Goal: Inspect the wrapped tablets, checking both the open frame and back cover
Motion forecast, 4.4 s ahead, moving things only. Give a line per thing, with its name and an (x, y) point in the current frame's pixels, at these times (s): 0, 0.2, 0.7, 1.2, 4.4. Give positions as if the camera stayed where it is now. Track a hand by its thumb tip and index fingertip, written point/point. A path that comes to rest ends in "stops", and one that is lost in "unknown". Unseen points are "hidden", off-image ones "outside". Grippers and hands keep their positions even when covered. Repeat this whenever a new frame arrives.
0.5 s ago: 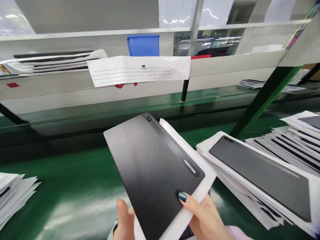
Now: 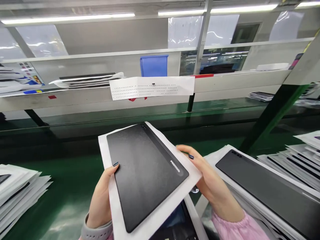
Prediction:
dark gray tablet back cover with white foam sleeve: (145, 173) (148, 178) (148, 179) (151, 165) (148, 185)
left hand: (121, 164)/(124, 167) (124, 164)/(133, 162) (135, 165)/(145, 160) (141, 176)/(143, 169) (136, 172)/(136, 161)
right hand: (185, 153)/(178, 150) (177, 158)/(177, 165) (159, 171)/(153, 166) (164, 163)/(162, 155) (196, 155)/(190, 155)

